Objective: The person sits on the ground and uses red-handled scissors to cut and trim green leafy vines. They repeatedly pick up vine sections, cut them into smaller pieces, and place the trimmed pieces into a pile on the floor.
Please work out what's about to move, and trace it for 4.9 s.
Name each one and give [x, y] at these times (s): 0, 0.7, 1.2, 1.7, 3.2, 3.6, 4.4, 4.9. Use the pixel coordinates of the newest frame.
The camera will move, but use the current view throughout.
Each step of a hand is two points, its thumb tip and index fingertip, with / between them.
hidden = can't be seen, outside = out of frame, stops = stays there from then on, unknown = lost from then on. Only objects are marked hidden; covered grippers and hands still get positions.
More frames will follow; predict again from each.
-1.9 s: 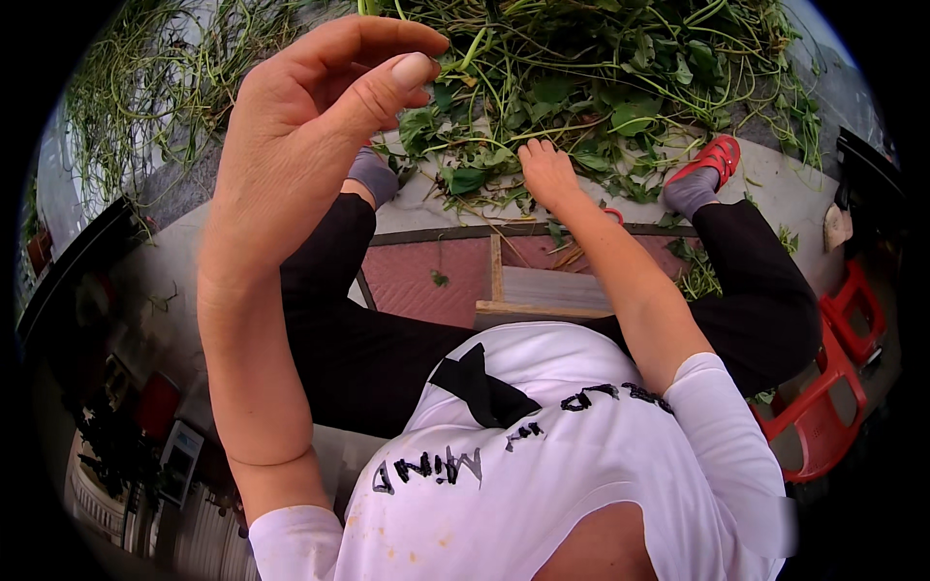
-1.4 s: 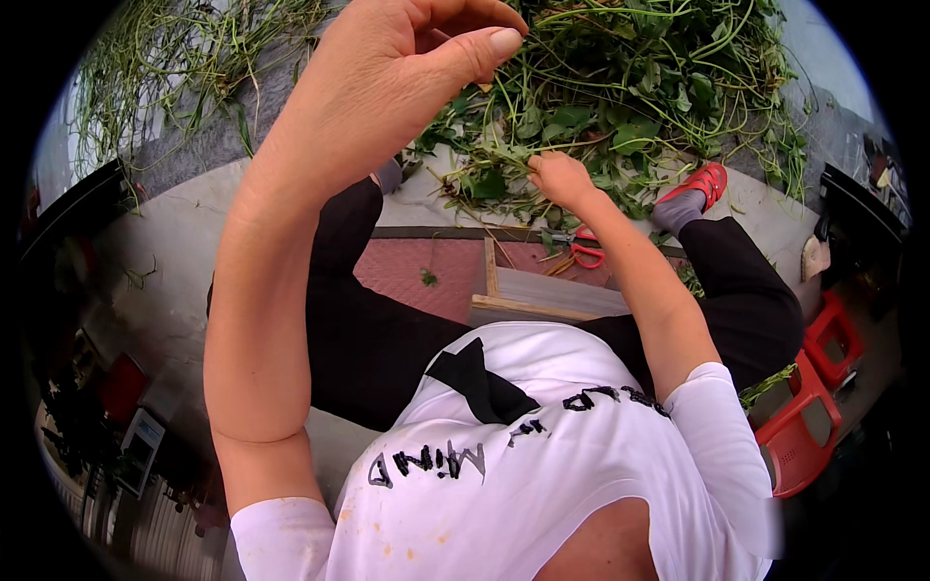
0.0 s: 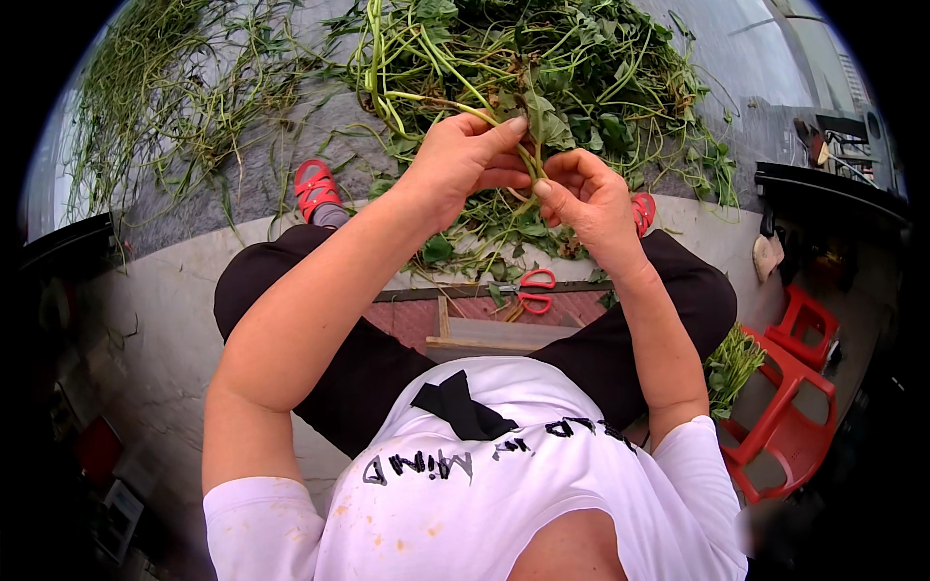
short branching vine piece: [501, 128] [473, 140] [485, 152] [469, 125] [546, 181] [483, 114] hidden hidden
bunch of leafy green stalks: hidden hidden [636, 160] [568, 164] [620, 157] [685, 209] [570, 161] [519, 193]
left hand: [520, 116]/[525, 134] [458, 100]/[472, 115] [482, 122]/[499, 140] [439, 95]/[472, 102] [542, 194]/[529, 216] [479, 125]/[497, 143] [520, 181]/[517, 180] [438, 87]/[439, 83]
right hand: [539, 177]/[541, 181] [740, 142]/[719, 132] [717, 152]/[700, 147] [644, 152]/[620, 150] [647, 129]/[631, 140] [746, 149]/[728, 153] [569, 164]/[569, 155] [492, 208]/[493, 209]

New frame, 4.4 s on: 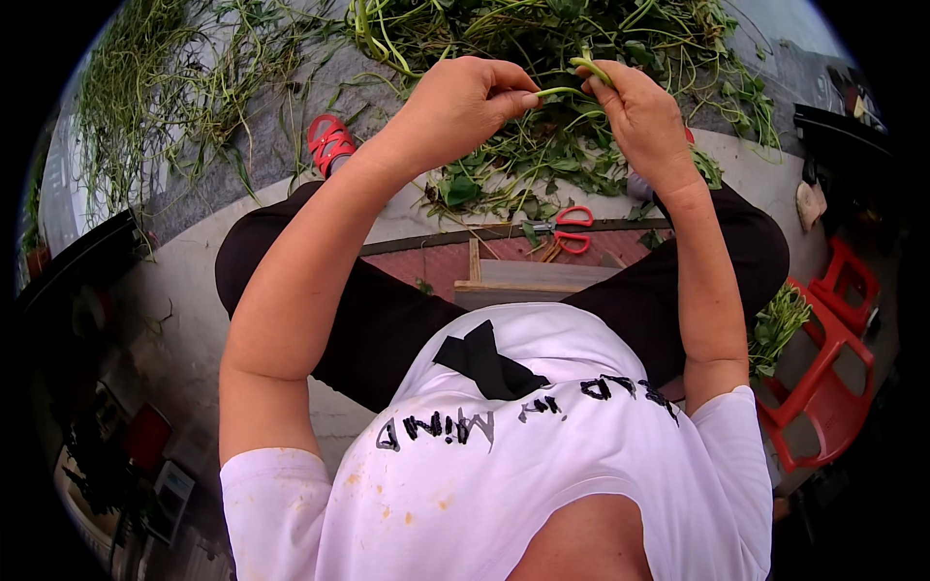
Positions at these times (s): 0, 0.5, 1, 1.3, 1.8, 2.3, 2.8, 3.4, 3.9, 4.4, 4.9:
bunch of leafy green stalks: [589, 76] [541, 121] [473, 161] [442, 146] [419, 213] [487, 76] [516, 77] [502, 87] [567, 65] [480, 119] [440, 239]
thin vine sprig with broad leaf: [459, 192] [459, 192] [459, 192] [437, 174] [409, 232] [455, 119] [471, 91] [460, 86] hidden hidden hidden
small leafy vine sprig: hidden hidden hidden hidden hidden hidden hidden hidden hidden [520, 127] [506, 184]
left hand: [533, 99]/[532, 100] [420, 7]/[423, 5] [331, 33]/[344, 32] [343, 28]/[354, 37] [405, 54]/[399, 57] [454, 95]/[456, 119] [467, 64]/[470, 69] [465, 73]/[452, 78] [207, 21]/[251, 6] [256, 21]/[283, 13] [263, 8]/[278, 5]
right hand: [589, 79]/[588, 71] [513, 139]/[515, 141] [464, 165]/[470, 170] [428, 149]/[428, 166] [402, 208]/[406, 211] [456, 66]/[430, 80] [466, 77]/[462, 102] [475, 87]/[480, 97] [569, 71]/[566, 62] [483, 127]/[479, 125] [443, 238]/[450, 229]

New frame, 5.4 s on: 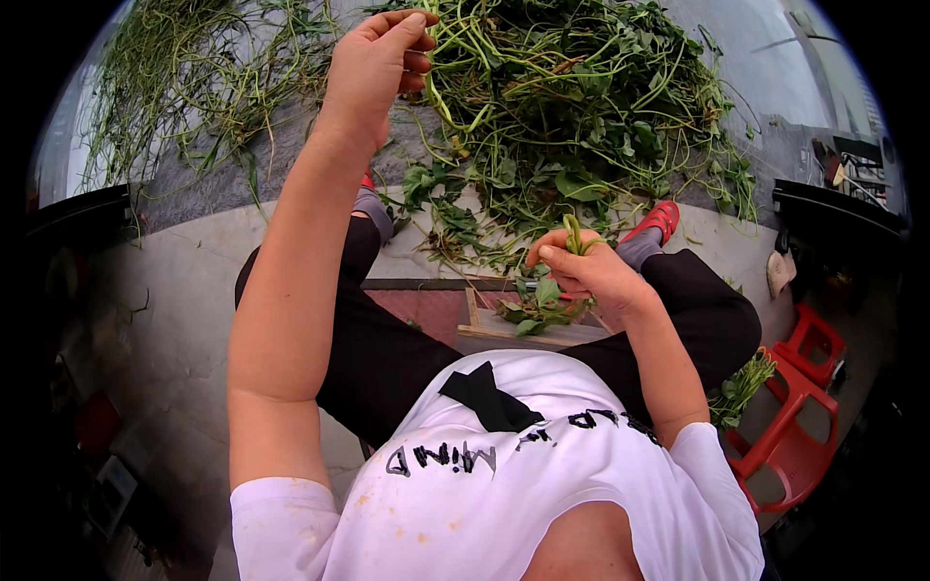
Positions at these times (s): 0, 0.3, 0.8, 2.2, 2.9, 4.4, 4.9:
bunch of leafy green stalks: [575, 240] [682, 189] [701, 196] [751, 186] [682, 241] [749, 150] [597, 199]
long thick branching vine: [445, 102] [445, 102] [445, 102] [569, 55] [821, 200] [560, 93] [664, 166]
small leafy vine sprig: [541, 302] [665, 146] hidden hidden hidden hidden hidden
left hand: [414, 23]/[424, 27] [503, 105]/[497, 96] [455, 138]/[465, 103] unknown
right hand: [542, 251]/[537, 265] [669, 181]/[680, 181] [715, 196]/[715, 187] [762, 201]/[763, 194] [671, 258]/[672, 218] [760, 165]/[763, 161] [617, 208]/[612, 187]

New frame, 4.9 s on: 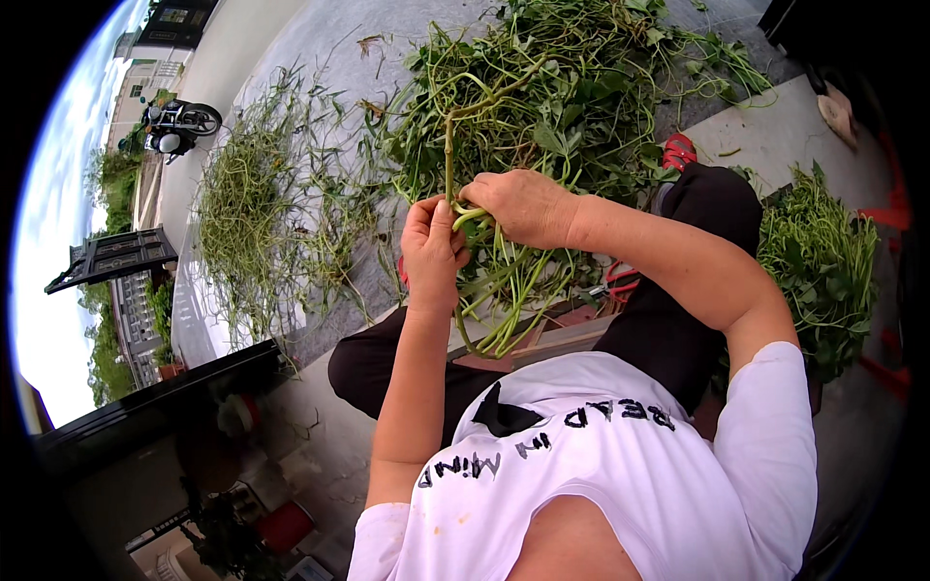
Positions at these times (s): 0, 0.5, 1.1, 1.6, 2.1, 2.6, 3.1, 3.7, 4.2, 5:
bunch of leafy green stalks: [471, 216] [469, 193] [523, 126] [544, 153] [580, 105] [622, 51] [475, 227] [484, 124] [558, 85] [465, 175]
long thick branching vine: [449, 174] [459, 168] [479, 192] [477, 201] [465, 194] [381, 183] [424, 181] [479, 168] [409, 223] [433, 208]
left hand: [441, 201]/[450, 203] [471, 207]/[463, 192] [469, 238]/[468, 227] [467, 241]/[465, 232] [453, 252]/[463, 244] [380, 206]/[395, 199] [411, 162]/[427, 156] [482, 199]/[486, 246] [402, 266]/[415, 306] [435, 238]/[465, 256]
right hand: [493, 210]/[478, 200] [510, 175]/[509, 175] [546, 119]/[533, 111] [554, 127]/[557, 129] [672, 13]/[683, 26] [598, 49]/[595, 35] [474, 252]/[484, 234] [500, 117]/[489, 103] [574, 88]/[576, 82] [468, 174]/[463, 160]

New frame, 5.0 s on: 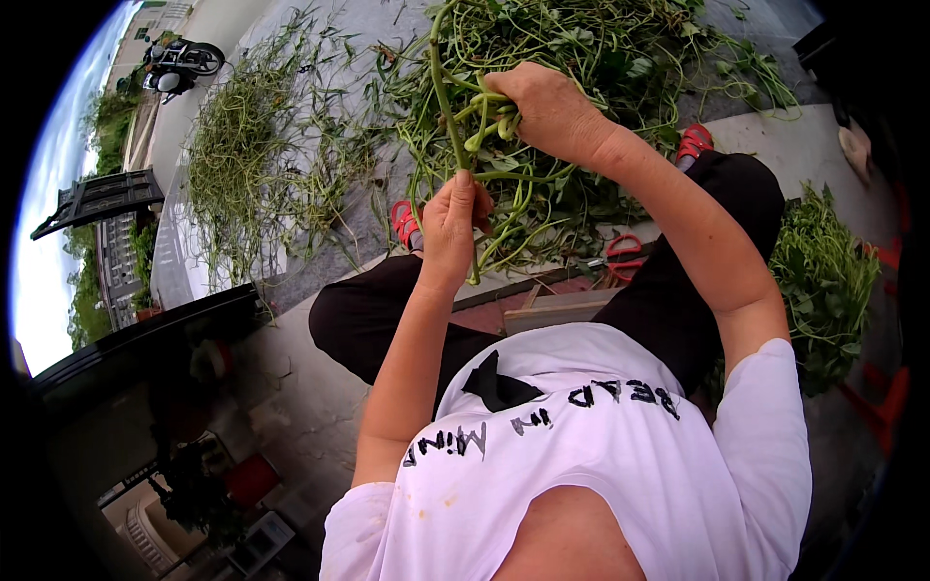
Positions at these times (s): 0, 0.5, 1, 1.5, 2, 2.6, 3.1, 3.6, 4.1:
bunch of leafy green stalks: [494, 110] [589, 45] [469, 151] [513, 76] [470, 110] [490, 100] [490, 116] [485, 129] [657, 42]
long thick branching vine: [455, 138] [434, 155] [437, 129] [400, 137] [431, 147] [495, 161] [410, 151] [457, 132] [387, 153]
left hand: [455, 168]/[482, 195] [427, 199]/[434, 250] [440, 155]/[445, 191] [397, 163]/[409, 197] [431, 182]/[468, 198] [502, 195]/[499, 243] [399, 166]/[420, 187] [432, 150]/[463, 160] [357, 238]/[382, 273]
right hand: [498, 110]/[494, 94] [596, 50]/[600, 44] [494, 145]/[485, 133] [500, 96]/[511, 94] [465, 167]/[466, 126] [539, 80]/[533, 66] [489, 135]/[497, 118] [485, 154]/[485, 142] [608, 5]/[623, 2]

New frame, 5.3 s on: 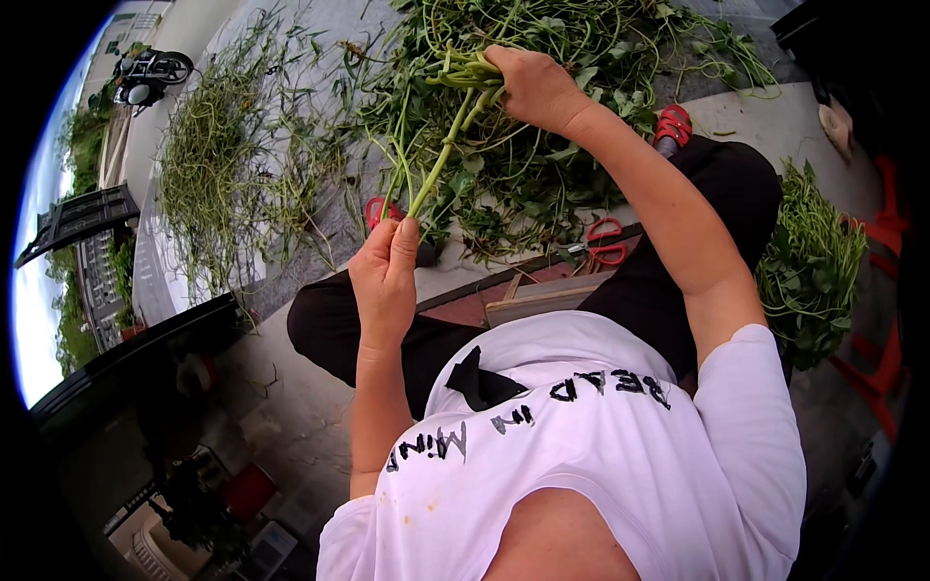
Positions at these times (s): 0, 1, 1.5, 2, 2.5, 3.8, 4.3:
bunch of leafy green stalks: [474, 73] [782, 45] [831, 383] [756, 295] hidden hidden hidden
long thick branching vine: [439, 163] [230, 140] [343, 32] [371, 48] [448, 66] [634, 129] [556, 74]
left hand: [405, 220]/[411, 250] [175, 248]/[196, 268] [272, 130]/[289, 159] [318, 140]/[341, 165] [426, 112]/[473, 119] [446, 263]/[436, 243] [509, 176]/[515, 190]

